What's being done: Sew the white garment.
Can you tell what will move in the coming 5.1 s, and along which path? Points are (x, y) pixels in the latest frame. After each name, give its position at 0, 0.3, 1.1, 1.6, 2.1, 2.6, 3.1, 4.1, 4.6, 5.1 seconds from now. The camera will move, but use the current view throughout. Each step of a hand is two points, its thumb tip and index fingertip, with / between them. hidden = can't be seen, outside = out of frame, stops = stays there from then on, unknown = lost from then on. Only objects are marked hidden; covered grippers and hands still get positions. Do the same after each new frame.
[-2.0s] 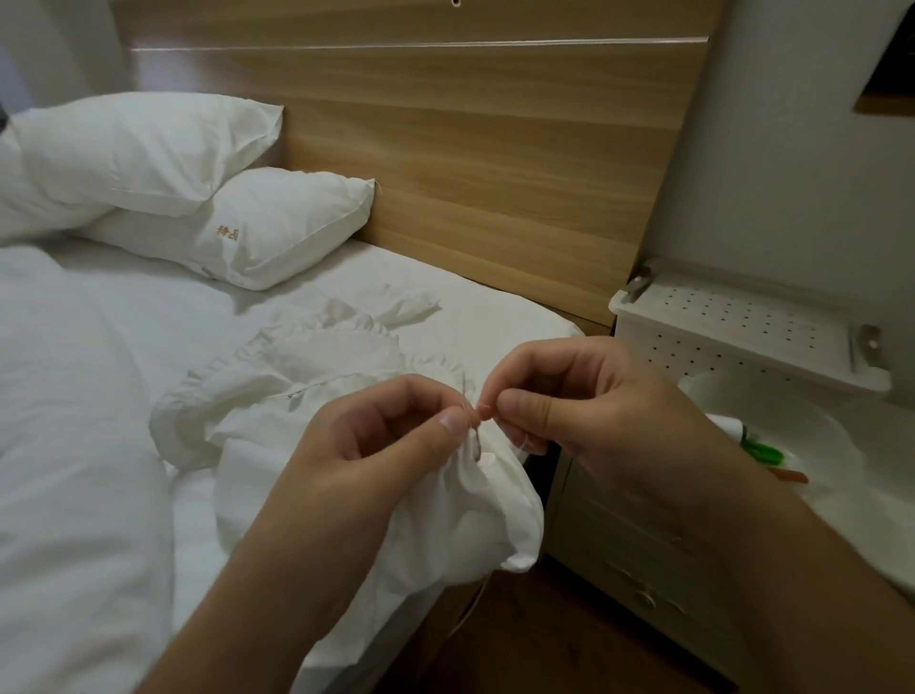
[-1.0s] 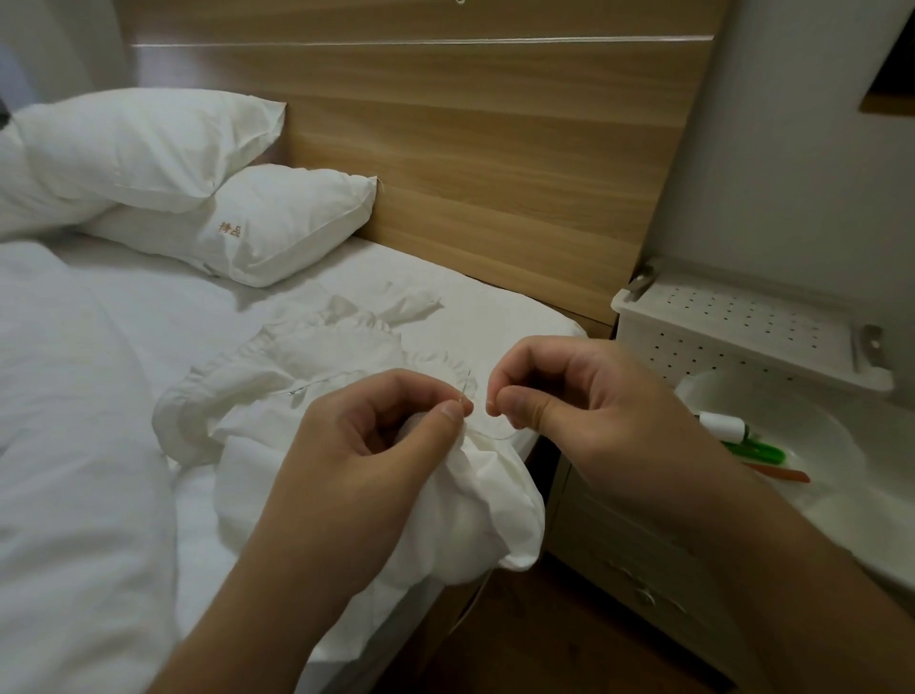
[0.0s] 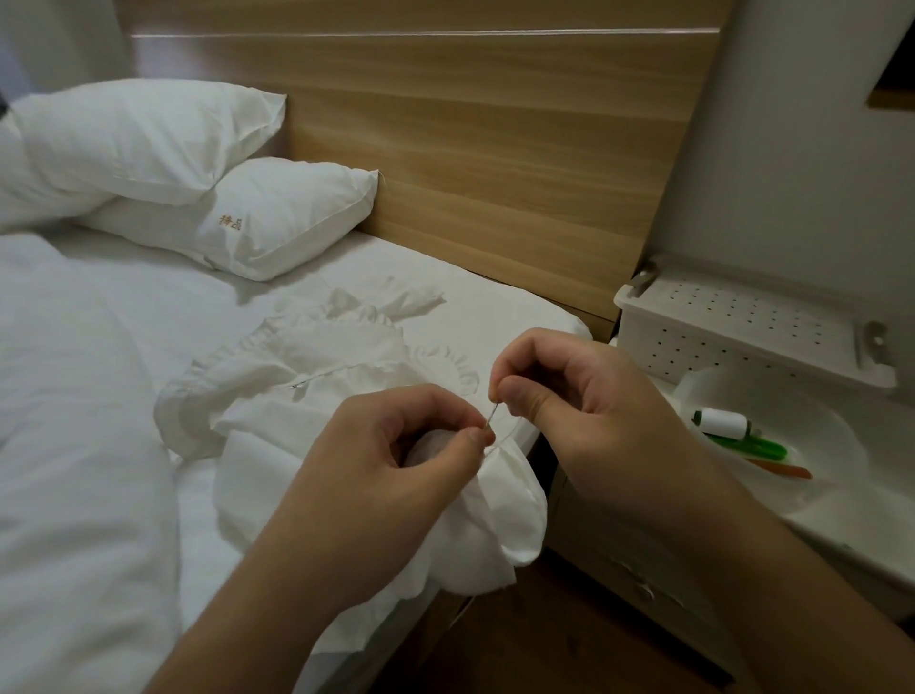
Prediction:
white ruffled garment: (293, 418) (293, 417) (293, 415) (296, 414) (295, 414) (299, 415) (302, 410) (302, 413) (307, 417) (317, 417)
threaded sewing needle: (493, 412) (498, 409) (477, 386) (485, 395) (492, 405) (486, 390) (509, 372) (544, 321) (544, 314) (581, 278)
left hand: (479, 436)/(500, 445) (487, 432)/(504, 439) (472, 420)/(487, 411) (482, 417)/(499, 409) (483, 422)/(500, 424) (479, 415)/(495, 422) (491, 430)/(502, 441) (494, 438)/(507, 445) (497, 466)/(512, 439) (495, 474)/(512, 449)
right hand: (503, 388)/(488, 396) (504, 392)/(492, 400) (522, 377)/(498, 368) (494, 390)/(489, 392) (492, 395)/(487, 396) (500, 375)/(478, 375) (514, 370)/(507, 375) (551, 324)/(530, 331) (552, 312)/(537, 321) (583, 286)/(564, 291)

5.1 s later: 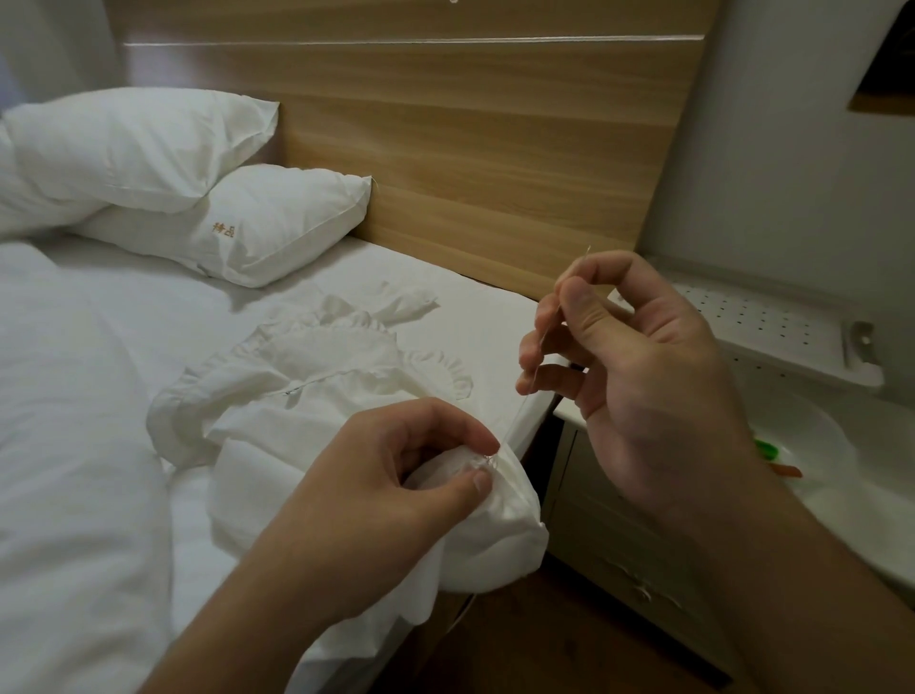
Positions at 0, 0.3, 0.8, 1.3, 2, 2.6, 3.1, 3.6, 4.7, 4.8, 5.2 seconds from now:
white ruffled garment: (307, 425) (304, 424) (287, 421) (268, 419) (260, 419) (255, 419) (277, 422) (281, 424) (284, 419) (281, 417) (293, 419)
threaded sewing needle: (568, 283) (579, 275) (590, 272) (574, 298) (516, 371) (544, 378) (535, 367) (528, 367) (558, 354) (556, 356) (525, 381)
left hand: (485, 479)/(502, 454) (478, 471)/(490, 448) (438, 435)/(446, 412) (423, 419)/(424, 399) (428, 410)/(439, 395) (432, 414)/(443, 389) (461, 424)/(474, 422) (459, 435)/(476, 434) (454, 433)/(474, 433) (445, 431)/(468, 435) (463, 433)/(473, 446)
right hand: (570, 292)/(551, 297) (578, 285)/(567, 291) (583, 278)/(573, 285) (572, 306)/(562, 309) (495, 386)/(488, 385) (500, 401)/(499, 408) (503, 387)/(494, 383) (501, 379)/(494, 378) (549, 356)/(506, 368) (542, 364)/(503, 373) (516, 375)/(501, 372)

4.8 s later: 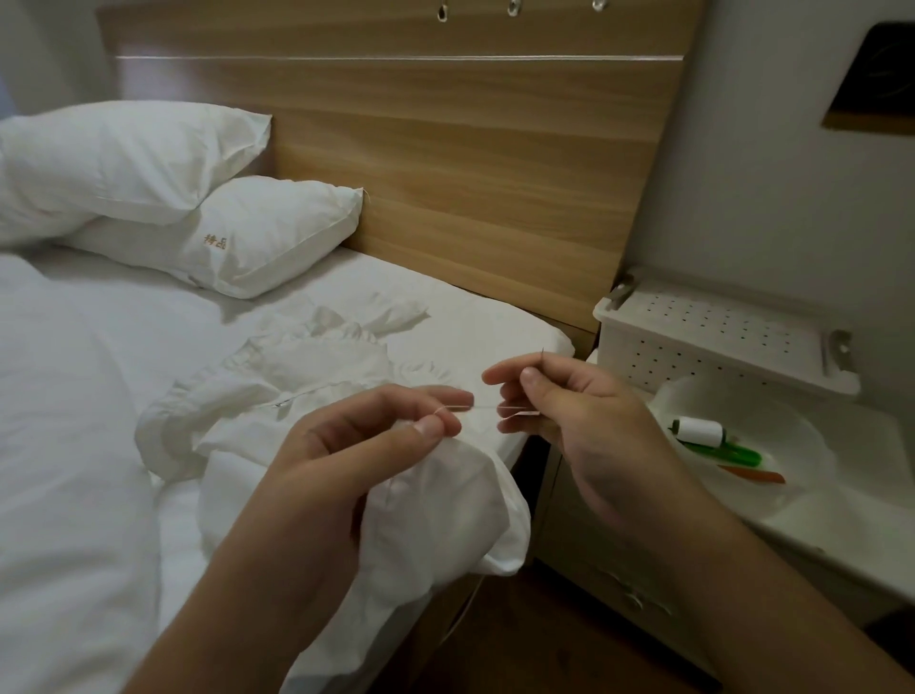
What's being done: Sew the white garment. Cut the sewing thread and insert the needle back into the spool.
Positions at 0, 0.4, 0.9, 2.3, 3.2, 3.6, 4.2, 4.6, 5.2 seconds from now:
white ruffled garment: (269, 432) (281, 434) (275, 433) (340, 436) (390, 416) (386, 419) (297, 431) (367, 488) (378, 480)
threaded sewing needle: (542, 368) (512, 392) hidden hidden hidden hidden hidden hidden hidden
green thread snips: (723, 451) (723, 451) (723, 451) (723, 451) (709, 445) (734, 429) (676, 330) (484, 345) (473, 357)
left hand: (431, 444)/(453, 448) (448, 445)/(459, 458) (452, 436)/(452, 436) (502, 368)/(516, 370) (522, 345)/(536, 349) (521, 344)/(533, 349) (473, 362)/(478, 356) (380, 387)/(396, 378) (408, 407)/(431, 381)
right hand: (528, 375)/(490, 385) (503, 387)/(488, 383) (548, 345)/(532, 346) (720, 451)/(720, 445) (728, 454)/(730, 436) (765, 440)/(769, 429) (708, 334)/(679, 333) (472, 376)/(437, 334) (436, 383)/(428, 399)

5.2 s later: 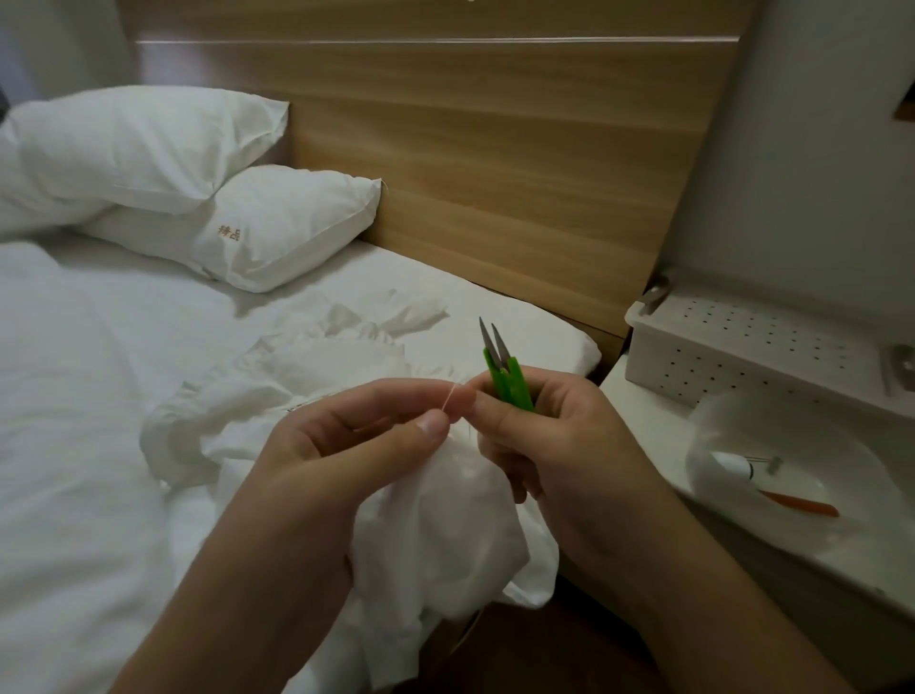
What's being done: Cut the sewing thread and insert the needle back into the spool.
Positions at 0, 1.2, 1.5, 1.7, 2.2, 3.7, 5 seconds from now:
white ruffled garment: (400, 522) (428, 531) (425, 535) (426, 538) (424, 540) (417, 537) (435, 420)
green thread snips: (508, 375) (532, 422) (521, 431) (509, 433) (507, 437) (515, 393) (577, 367)
left hand: (436, 438)/(462, 405) (444, 458)/(462, 371) (447, 458)/(468, 373) (460, 464)/(467, 375) (443, 458)/(469, 379) (437, 459)/(469, 383) (494, 453)/(513, 457)
right hand: (464, 403)/(454, 419) (540, 438)/(526, 435) (511, 445)/(512, 443) (502, 447)/(502, 445) (498, 457)/(500, 448) (455, 430)/(463, 435) (513, 410)/(515, 417)

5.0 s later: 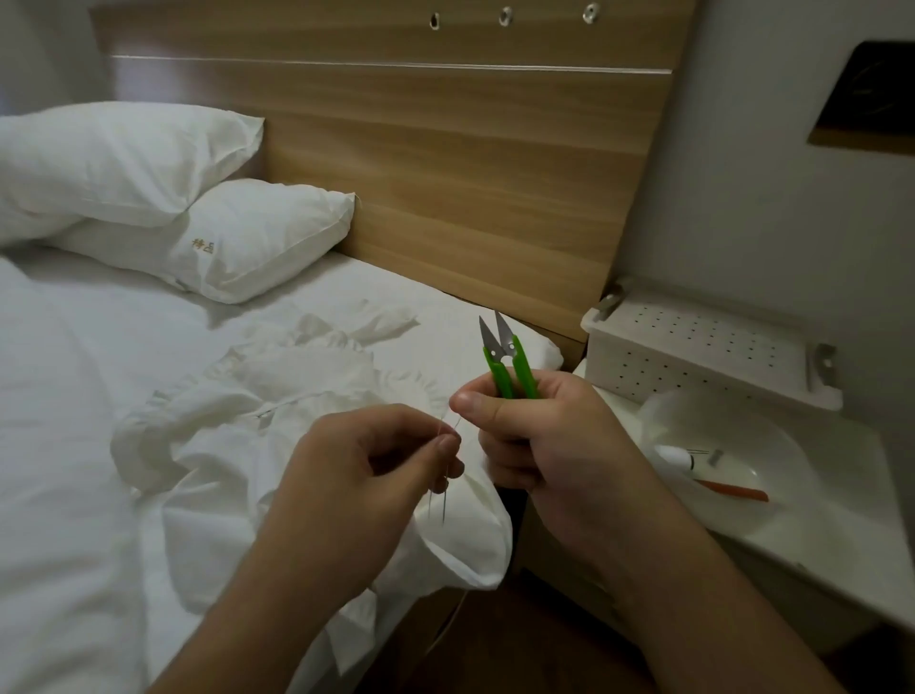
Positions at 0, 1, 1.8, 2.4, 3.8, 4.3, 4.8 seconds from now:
threaded sewing needle: (445, 494) (701, 434) (678, 451) (663, 471) (684, 376) (717, 419) (678, 378)
green thread snips: (510, 366) (740, 446) (714, 446) stops
spool of white thread: (673, 459) (673, 459) (669, 453) (685, 431) (637, 408) (573, 408) (632, 409)
left hand: (443, 446)/(458, 449) (690, 408)/(704, 415) (676, 424)/(693, 425) (681, 442)/(685, 449) (634, 390)/(644, 426) (557, 377)/(571, 412) (625, 401)/(629, 431)
right hand: (458, 407)/(460, 413) (741, 446)/(754, 448) (672, 464)/(679, 455) (686, 445)/(665, 411) (701, 351)/(697, 352) (695, 386)/(699, 399) (695, 344)/(690, 352)

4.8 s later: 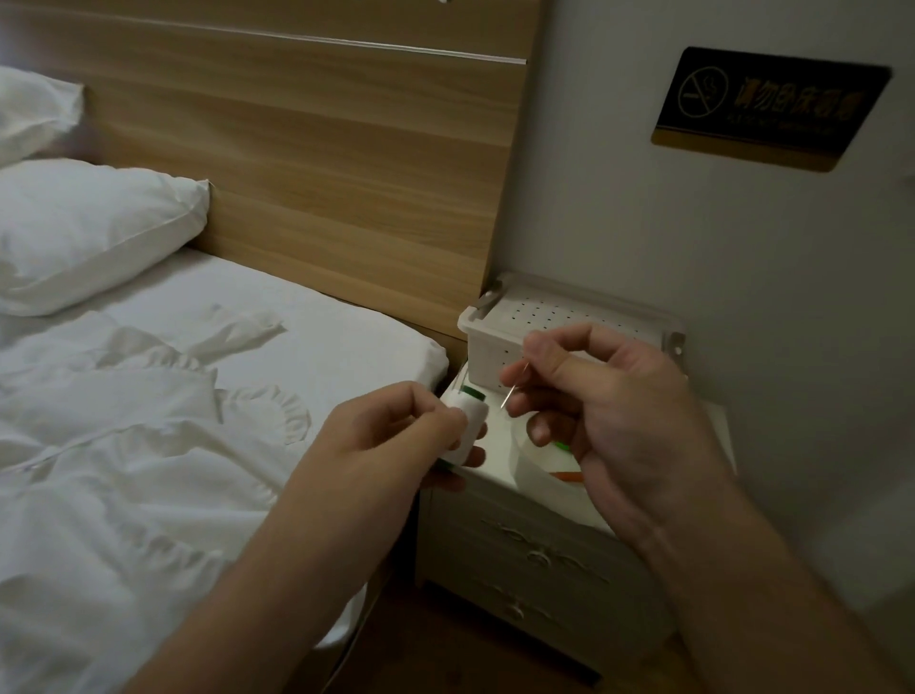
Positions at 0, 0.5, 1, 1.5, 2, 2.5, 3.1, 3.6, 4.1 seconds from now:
spool of white thread: (463, 425) (487, 429) (491, 431) (486, 443) (497, 449) (493, 440) (489, 445) (496, 438) (488, 436)
left hand: (458, 416)/(462, 450) (506, 437)/(483, 466) (503, 429)/(487, 459) (476, 446)/(464, 414) (483, 451)/(477, 417) (480, 440)/(470, 408) (483, 444)/(473, 411) (488, 441)/(476, 403) (472, 431)/(470, 410)
right hand: (531, 346)/(527, 355) (538, 337)/(530, 348) (542, 338)/(540, 349) (539, 354)/(539, 365) (535, 363)/(543, 371) (534, 356)/(526, 369) (531, 372)/(529, 370) (524, 376)/(521, 376) (541, 353)/(533, 320)

